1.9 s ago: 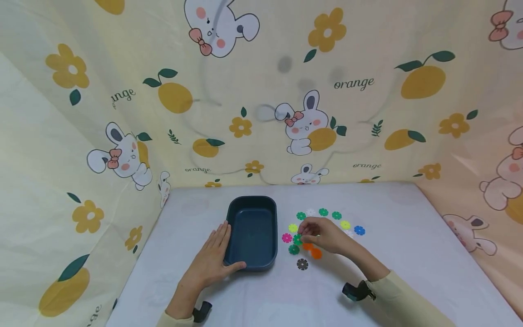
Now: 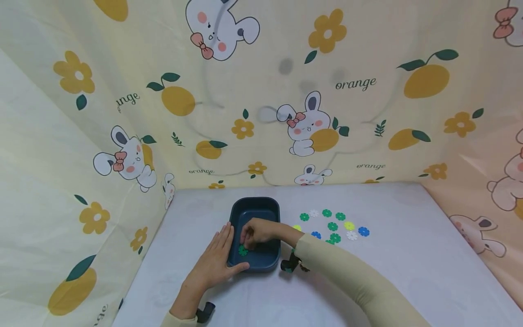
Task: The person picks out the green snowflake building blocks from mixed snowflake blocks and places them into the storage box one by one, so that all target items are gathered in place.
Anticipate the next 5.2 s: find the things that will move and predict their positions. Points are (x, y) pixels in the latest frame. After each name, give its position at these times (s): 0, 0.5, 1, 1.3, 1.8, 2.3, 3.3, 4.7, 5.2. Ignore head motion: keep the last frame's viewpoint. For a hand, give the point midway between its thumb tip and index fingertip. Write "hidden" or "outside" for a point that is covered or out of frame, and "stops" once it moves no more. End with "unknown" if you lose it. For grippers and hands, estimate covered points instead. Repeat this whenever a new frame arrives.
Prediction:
green snowflake block: (297, 251) (297, 251) (297, 251) (297, 251) (297, 250) (294, 235) (248, 231) (242, 241) (242, 241)
right hand: (249, 244) (259, 232) (294, 228) (302, 244) (303, 249) (301, 232) (253, 227) (269, 217) (298, 211)

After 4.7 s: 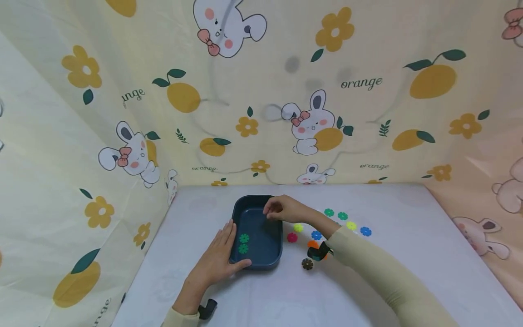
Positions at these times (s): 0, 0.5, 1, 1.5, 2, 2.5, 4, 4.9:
green snowflake block: (307, 216) (307, 216) (306, 216) (304, 216) (285, 205) (258, 218) (246, 229) (246, 229)
right hand: (271, 216) (301, 210) (311, 215) (309, 212) (291, 203) (264, 214) (253, 222) (304, 216)

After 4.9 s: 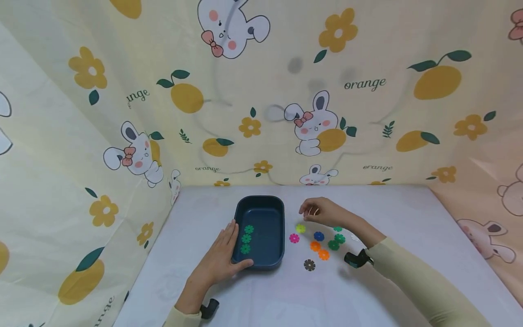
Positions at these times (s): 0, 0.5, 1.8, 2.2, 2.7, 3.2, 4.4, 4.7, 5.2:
green snowflake block: (333, 245) (333, 245) (313, 222) (282, 213) (260, 214) (253, 217) (249, 220) stops
right hand: (307, 217) (331, 237) (318, 221) (288, 211) (265, 211) (260, 214) (257, 215) (263, 208) (300, 210)

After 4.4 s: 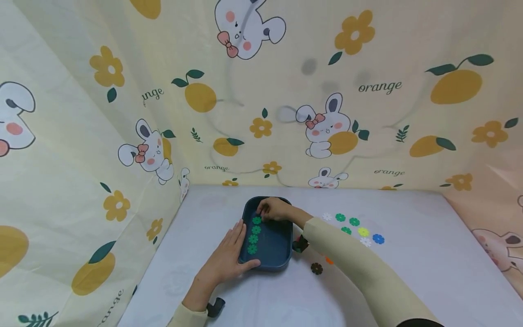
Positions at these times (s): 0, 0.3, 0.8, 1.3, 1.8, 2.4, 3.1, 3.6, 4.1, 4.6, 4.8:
green snowflake block: (349, 243) (349, 243) (349, 243) (349, 243) (349, 243) (344, 241) (309, 226) (281, 230) (267, 239) (265, 247) (265, 249)
right hand: (265, 216) (271, 209) (308, 213) (341, 232) (352, 242) (349, 239) (315, 224) (286, 228) (272, 235) (269, 243) (269, 244)

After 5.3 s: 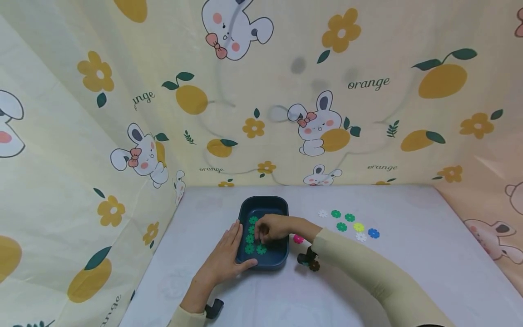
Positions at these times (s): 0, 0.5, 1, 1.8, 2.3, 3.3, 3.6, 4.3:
green snowflake block: (342, 227) (342, 227) (342, 227) (341, 226) (327, 222) (267, 229) (262, 234) (261, 238)
right hand: (265, 240) (287, 222) (329, 219) (345, 227) (331, 221) (272, 226) (266, 229) (266, 234)

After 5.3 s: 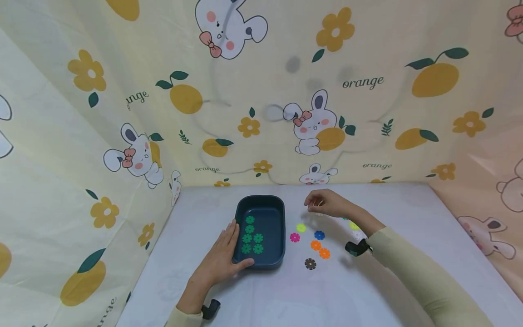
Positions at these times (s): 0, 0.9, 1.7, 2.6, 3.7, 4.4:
green snowflake block: hidden (332, 213) (305, 207) (263, 222) (258, 229) (259, 229)
right hand: (311, 208) (335, 212) (310, 205) (269, 218) (264, 224) (282, 207)

